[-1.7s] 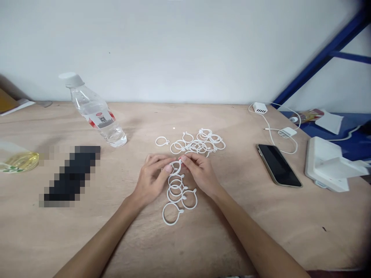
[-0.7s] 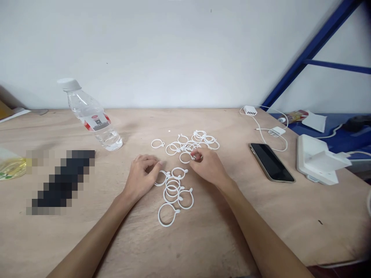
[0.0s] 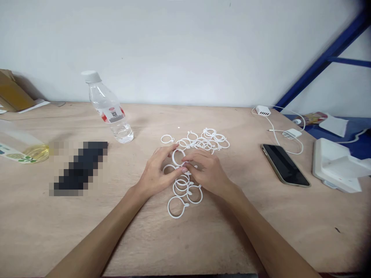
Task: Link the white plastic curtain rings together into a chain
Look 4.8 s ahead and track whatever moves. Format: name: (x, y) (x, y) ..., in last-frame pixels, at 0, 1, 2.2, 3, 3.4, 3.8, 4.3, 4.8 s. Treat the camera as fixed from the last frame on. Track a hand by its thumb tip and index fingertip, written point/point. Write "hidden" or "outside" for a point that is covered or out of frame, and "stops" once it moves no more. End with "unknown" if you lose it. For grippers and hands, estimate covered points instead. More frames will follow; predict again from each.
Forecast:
white plastic curtain ring: hidden (208, 149) (209, 140) (183, 163) (179, 162) (178, 158) (177, 159) (180, 168)
left hand: (183, 167)/(179, 146) (182, 165)/(179, 160) (184, 166)/(186, 158) (179, 164)/(183, 154) (181, 165)/(183, 154) (182, 163)/(184, 153) (182, 162)/(185, 156) (184, 173)/(187, 158)
right hand: (187, 162)/(181, 163) (208, 144)/(205, 145) (211, 138)/(209, 146) (182, 164)/(179, 165) (184, 153)/(186, 166) (186, 156)/(181, 154) (186, 155)/(184, 160) (201, 150)/(198, 150)

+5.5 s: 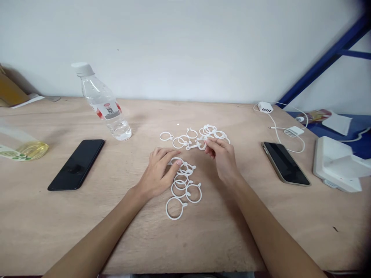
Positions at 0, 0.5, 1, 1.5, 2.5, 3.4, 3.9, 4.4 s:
white plastic curtain ring: (203, 144) (207, 148) (209, 148) (175, 153) (175, 163) hidden hidden hidden
white plastic curtain ring: hidden (200, 153) (210, 156) (210, 156) (209, 157) (179, 156) (183, 162) (178, 166)
left hand: (179, 161)/(183, 153) (180, 161)/(183, 156) (180, 160)/(182, 157) (178, 156)/(180, 153) (180, 165)/(184, 157) (183, 163)/(185, 157) (186, 167)/(189, 163) (181, 171)/(185, 158)
right hand: (206, 141)/(207, 151) (208, 146)/(215, 155) (210, 141)/(217, 151) (182, 163)/(180, 168) (210, 153)/(208, 149) (188, 154)/(186, 154) (185, 153)/(182, 159) (201, 150)/(198, 151)

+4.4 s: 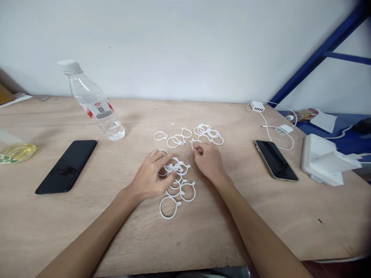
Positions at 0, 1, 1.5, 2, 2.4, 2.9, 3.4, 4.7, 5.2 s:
white plastic curtain ring: (197, 145) (173, 154) (174, 159) (174, 159) hidden hidden hidden hidden hidden
white plastic curtain ring: (173, 142) (173, 142) (173, 142) (173, 142) (173, 142) (173, 142) (175, 148) (173, 161) hidden
white plastic curtain ring: (179, 140) (179, 140) (179, 140) (179, 140) (179, 140) (179, 140) (179, 140) (178, 138) (170, 153)
left hand: (175, 170)/(179, 157) (177, 159)/(177, 151) (177, 163)/(182, 153) (177, 164)/(181, 155) (173, 172)/(180, 154) (172, 171)/(179, 156) (175, 163)/(171, 143) (174, 169)/(177, 154) (173, 159)/(170, 145)
right hand: (195, 149)/(192, 150) (174, 157)/(170, 166) (180, 148)/(176, 155) (182, 146)/(179, 156) (178, 146)/(180, 137) (177, 144)/(177, 139) (182, 147)/(181, 144) (182, 142)/(182, 143) (176, 158)/(174, 155)

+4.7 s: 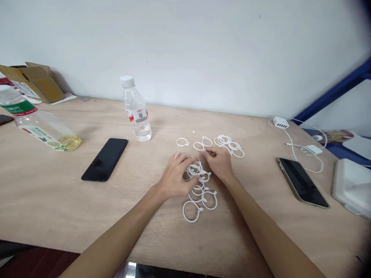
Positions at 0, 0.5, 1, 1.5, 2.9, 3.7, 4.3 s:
white plastic curtain ring: (199, 146) (195, 160) (192, 163) (192, 162) hidden hidden hidden
white plastic curtain ring: (182, 142) (182, 142) (182, 142) (182, 142) (193, 162) (192, 162) hidden
left hand: (198, 175)/(201, 161) (199, 166)/(196, 152) (198, 167)/(195, 160) (197, 168)/(196, 158) (197, 163)/(197, 157) (197, 165)/(197, 159) (197, 167)/(197, 158)
right hand: (204, 150)/(202, 151) (201, 165)/(198, 162) (200, 166)/(197, 168) (198, 150)/(195, 149) (203, 168)/(199, 160) (207, 157)/(202, 160) (208, 150)/(205, 149)

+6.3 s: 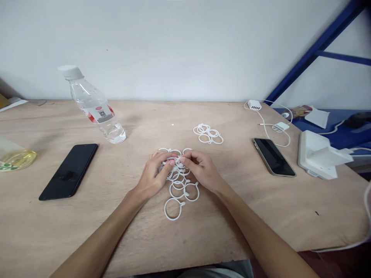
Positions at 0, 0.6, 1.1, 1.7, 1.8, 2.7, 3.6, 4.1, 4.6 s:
white plastic curtain ring: (205, 138) (205, 138) (177, 149) (170, 155) (170, 155) (172, 156) hidden hidden hidden
white plastic curtain ring: (214, 134) (214, 134) (214, 134) (214, 134) (214, 134) (216, 135) (172, 155) (176, 162) (175, 159)
left hand: (174, 160)/(180, 159) (177, 164)/(182, 155) (175, 161)/(173, 144) (172, 157)/(173, 154) (172, 157)/(173, 154) (175, 161)/(174, 153) (174, 162)/(174, 152) (177, 169)/(181, 155) (177, 163)/(180, 154)
right hand: (180, 157)/(180, 163) (210, 142)/(210, 139) (187, 152)/(185, 149) (178, 156)/(177, 162) (179, 157)/(178, 163) (214, 141)/(213, 143) (179, 164)/(174, 162) (181, 154)/(183, 163) (180, 157)/(177, 156)

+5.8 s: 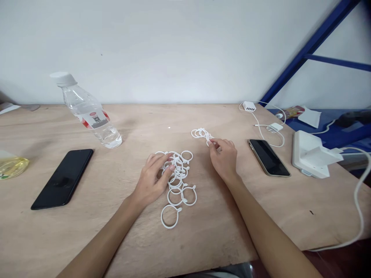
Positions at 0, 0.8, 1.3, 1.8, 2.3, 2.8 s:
white plastic curtain ring: (208, 137) (171, 160) (173, 165) (171, 162) hidden hidden
white plastic curtain ring: (207, 140) (207, 140) (207, 140) (204, 145) (166, 162) (167, 168)
left hand: (172, 166)/(175, 154) (172, 166)/(174, 156) (176, 171)/(181, 162) (173, 168)/(176, 157) (173, 169)/(178, 159) (167, 171)/(176, 150)
right hand: (211, 142)/(208, 142) (179, 161)/(174, 158) (178, 159)/(176, 162) (202, 148)/(201, 151) (175, 170)/(175, 176) (169, 174)/(169, 162)

